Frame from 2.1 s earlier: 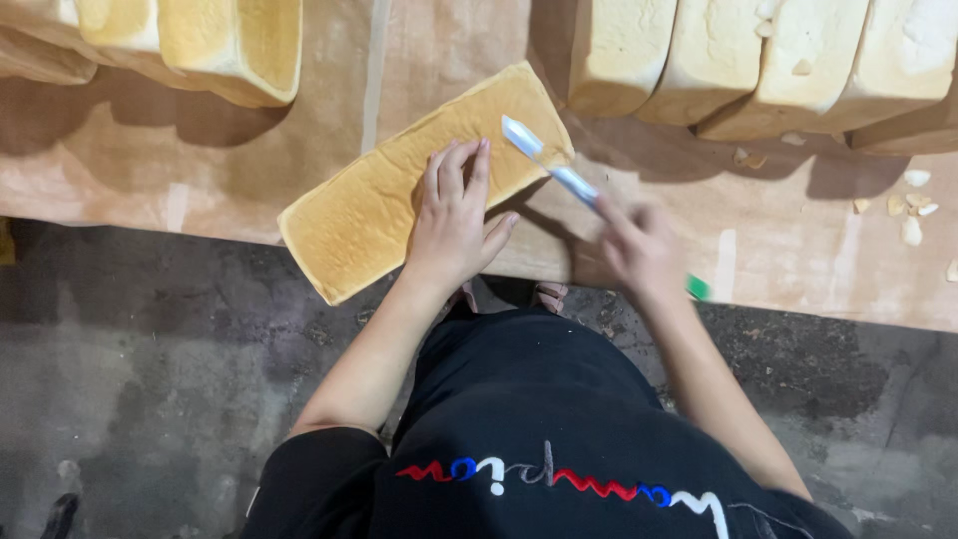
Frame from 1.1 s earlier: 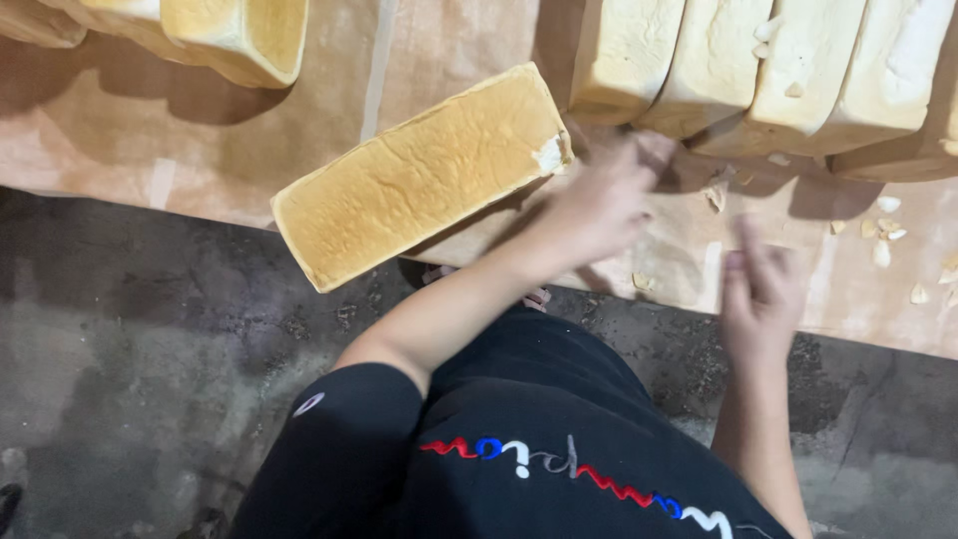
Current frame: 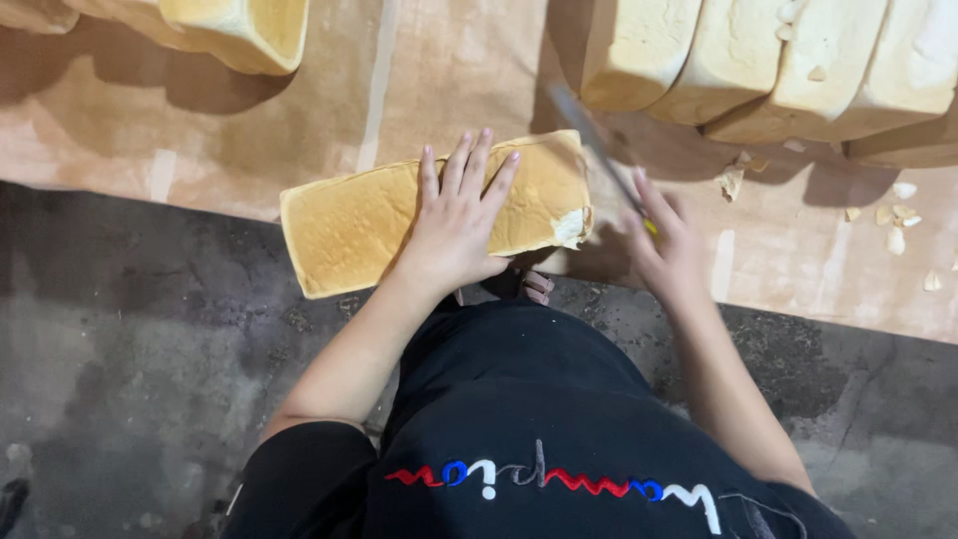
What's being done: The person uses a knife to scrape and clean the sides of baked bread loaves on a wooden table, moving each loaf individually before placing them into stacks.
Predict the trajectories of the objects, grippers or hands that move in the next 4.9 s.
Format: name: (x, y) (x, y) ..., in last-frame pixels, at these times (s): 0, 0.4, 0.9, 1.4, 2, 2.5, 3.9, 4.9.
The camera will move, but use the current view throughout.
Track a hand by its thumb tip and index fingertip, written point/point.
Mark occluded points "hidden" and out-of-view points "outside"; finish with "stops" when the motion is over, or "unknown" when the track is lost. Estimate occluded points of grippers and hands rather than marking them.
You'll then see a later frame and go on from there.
golden-brown bread loaf: (436, 213) (443, 208) (434, 186) (441, 189) (453, 169) (450, 164) (436, 159) (435, 163)
long knife with green and yellow handle: (621, 183) (687, 154) (531, 190) (602, 147) (609, 257) (567, 265) (720, 256) (572, 268)
left hand: (506, 264)/(516, 152) (446, 286)/(430, 194) (348, 283)/(304, 211) (329, 209)/(302, 181) (504, 318)/(491, 304) (482, 234)/(452, 162) (637, 234)/(637, 222) (436, 192)/(428, 142)
right hand: (626, 216)/(637, 173) (708, 187)/(691, 158) (562, 211)/(554, 162) (562, 192)/(583, 184) (624, 277)/(618, 247) (586, 296)/(581, 270) (692, 267)/(680, 245) (586, 294)/(577, 269)

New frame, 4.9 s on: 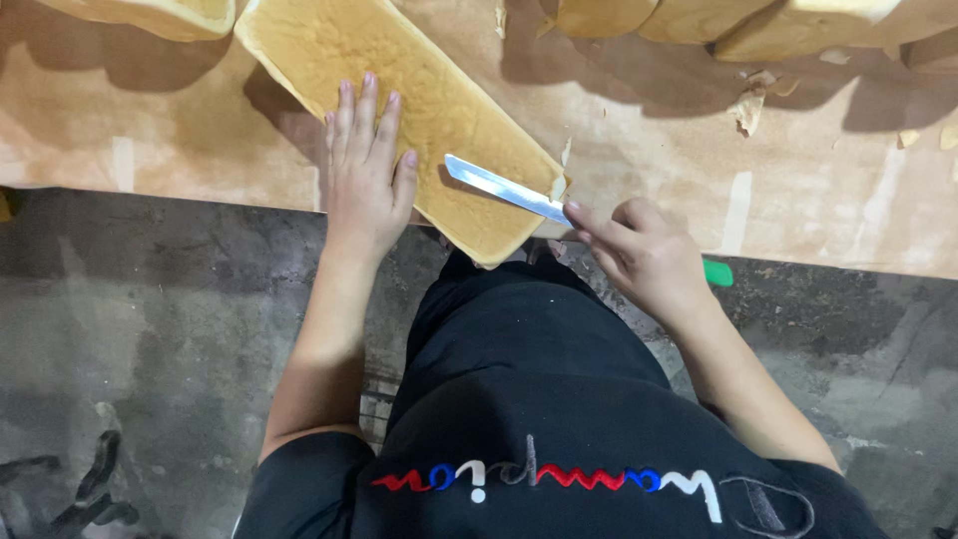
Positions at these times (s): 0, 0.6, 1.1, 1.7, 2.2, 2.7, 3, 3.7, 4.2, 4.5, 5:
golden-brown bread loaf: (404, 117) (414, 114) (430, 114) (480, 153) (471, 183) (463, 180) (459, 174) (459, 130) (454, 134) (446, 134) (457, 130)
long knife with green and yellow handle: (576, 219) hidden hidden (688, 155) (702, 178) (639, 243) (633, 248) (633, 81) (654, 204) (648, 213) (690, 124)
left hand: (414, 149)/(397, 92) (279, 59)/(219, 7) (318, 118)/outside (315, 133)/(285, 154) (494, 277)/(484, 197) (490, 255)/(470, 184) (494, 234)/(462, 188) (330, 179)/(275, 141) (513, 210)/(485, 144) (520, 208)/(490, 137) (268, 227)/(237, 220)
right hand: (595, 246)/(582, 219) (582, 182)/(580, 161) (620, 176)/(630, 160) (657, 150)/(667, 101) (701, 212)/(700, 210) (645, 266)/(624, 217) (639, 274)/(618, 225) (625, 112)/(630, 76) (656, 223)/(640, 189) (638, 225)/(625, 188) (661, 190)/(684, 127)

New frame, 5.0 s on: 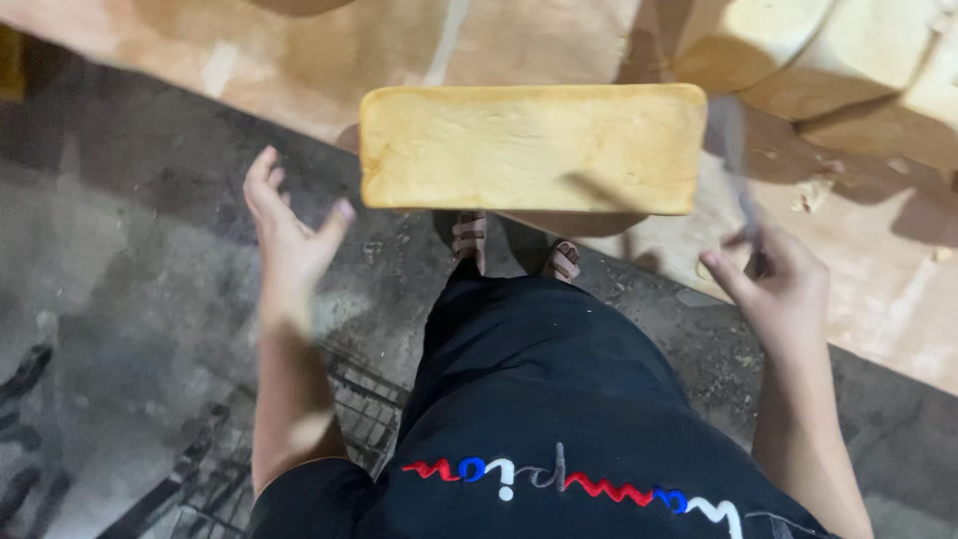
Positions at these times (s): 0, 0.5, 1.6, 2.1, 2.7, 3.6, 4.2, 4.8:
golden-brown bread loaf: (531, 150) (556, 130) (458, 157) outside outside outside stops
long knife with green and yellow handle: (745, 202) (742, 189) (778, 236) (778, 236) (778, 236) (778, 236) (772, 251) (825, 273)
pale golden bread loaf: (748, 45) (748, 45) (748, 45) (748, 45) outside (684, 133) outside hidden
left hand: (330, 187)/(306, 170) (442, 175)/(371, 90) (383, 235)/(297, 134) outside (272, 7)/outside (604, 245)/(680, 161) (690, 272)/(700, 101) (782, 322)/(837, 124)
right hand: (706, 253)/(740, 203) (706, 156)/(724, 116) (570, 183)/(585, 110) outside outside (752, 280)/(784, 235) (751, 296)/(742, 279) (888, 375)/(916, 334)

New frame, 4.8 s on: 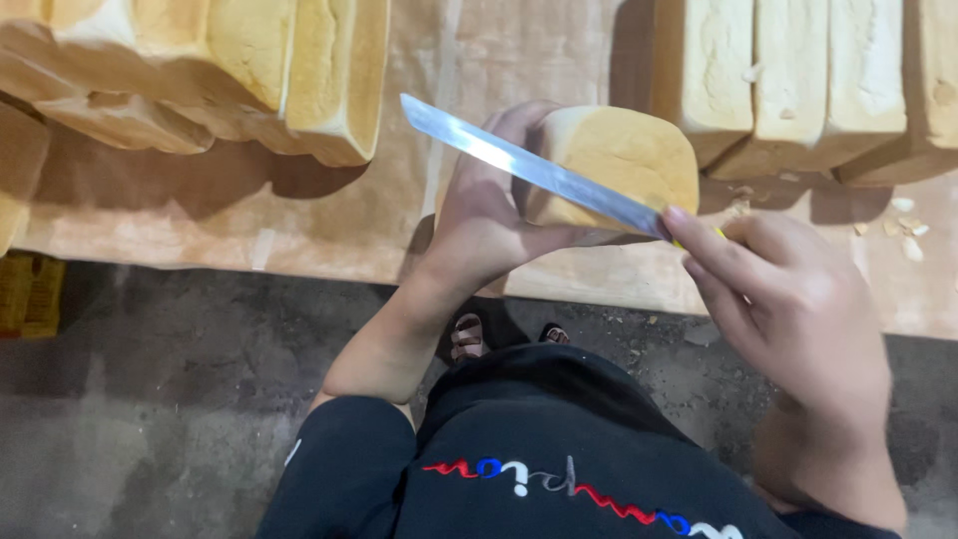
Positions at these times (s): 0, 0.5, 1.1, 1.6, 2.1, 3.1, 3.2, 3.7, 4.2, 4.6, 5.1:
long knife with green and yellow handle: (644, 220) (704, 209) (712, 166) (692, 251) (643, 228) (703, 269) (722, 280) (832, 257) (668, 212) (629, 195) (533, 280)
pale golden bread loaf: (606, 172) (521, 133) (571, 214) (608, 179) (613, 193) (583, 198) (585, 198) (547, 184) (475, 220) (500, 216) (503, 216)
left hand: (602, 241)/(565, 119) (483, 186)/(444, 108) (528, 310)/(478, 131) (584, 267)/(554, 114) (582, 280)/(554, 130) (558, 282)/(523, 139) (560, 278)/(521, 138) (514, 258)/(496, 106) (517, 308)/(526, 229) (427, 321)/(359, 241) (426, 301)/(396, 263)
right hand: (703, 271)/(684, 227) (651, 272)/(653, 235) (670, 202)/(661, 153) (716, 273)/(699, 225) (703, 260)/(691, 220) (758, 297)/(759, 266) (742, 301)/(742, 263) (830, 284)/(840, 263) (636, 261)/(631, 233) (627, 233)/(621, 214) (552, 296)/(530, 268)

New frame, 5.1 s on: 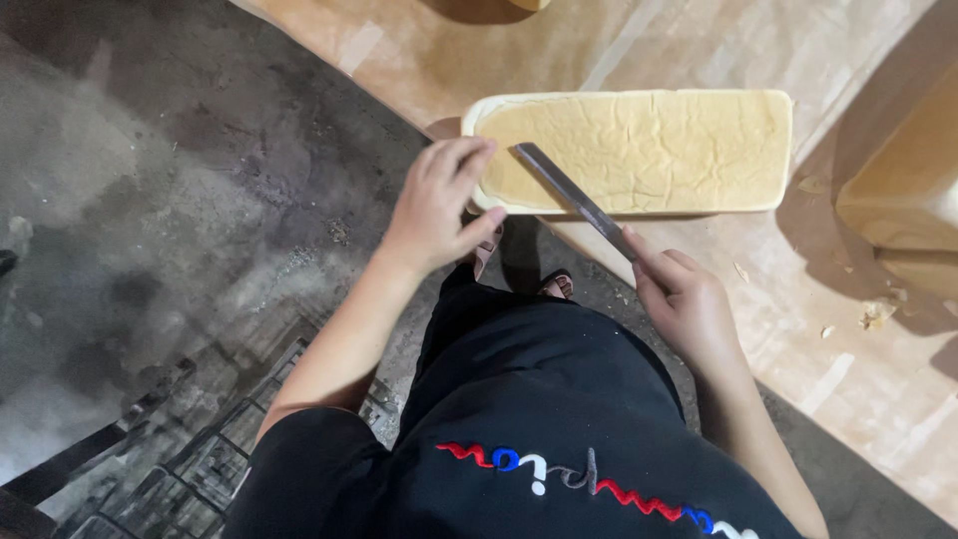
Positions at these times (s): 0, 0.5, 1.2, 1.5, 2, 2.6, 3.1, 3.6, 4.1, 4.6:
long knife with green and yellow handle: (621, 243) (619, 245) (747, 234) (799, 230) (793, 185) (675, 215) (698, 247) (678, 264) (722, 228) (751, 254)
pale golden bread loaf: (629, 153) (627, 161) (614, 155) (622, 157) (599, 109) (620, 112) (605, 113) (605, 113) (606, 110) (596, 110)
left hand: (501, 212)/(490, 150) (510, 206)/(499, 147) (464, 231)/(435, 143) (497, 205)/(465, 99) (549, 265)/(574, 192) (593, 169)/(577, 93) (416, 165)/(387, 114) (530, 154)/(518, 147) (578, 177)/(577, 108) (458, 148)/(460, 130)
right hand: (637, 274)/(632, 232) (637, 275)/(625, 236) (744, 229)/(790, 204) (786, 188)/(800, 162) (800, 211)/(816, 178) (677, 235)/(677, 199) (697, 263)/(697, 232) (693, 294)/(682, 258) (724, 248)/(725, 217) (741, 273)/(753, 228)

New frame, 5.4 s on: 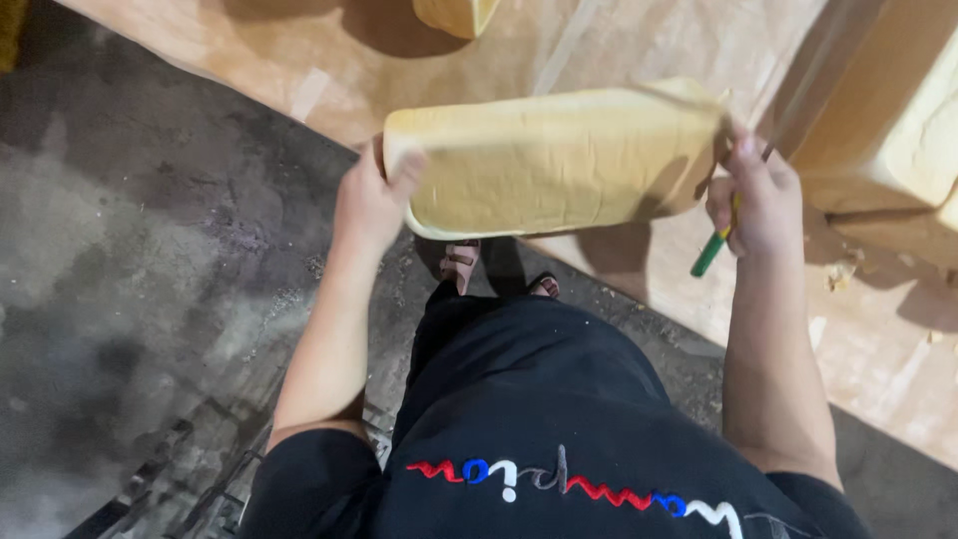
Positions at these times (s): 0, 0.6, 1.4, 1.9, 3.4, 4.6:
long knife with green and yellow handle: (748, 180) (776, 249) (745, 156) (703, 201) hidden (777, 268)
pale golden bread loaf: (557, 162) (545, 149) (560, 148) (505, 89) outside outside
left hand: (431, 165)/(396, 129) (534, 235)/(518, 158) (446, 219)/(406, 147) (478, 211)/(435, 142) (461, 58)/(453, 42) (564, 280)/(565, 215)
right hand: (749, 145)/(723, 130) (750, 257)/(756, 234) (737, 130)/(721, 114) (719, 213)/(721, 179) outside (836, 227)/(941, 192)

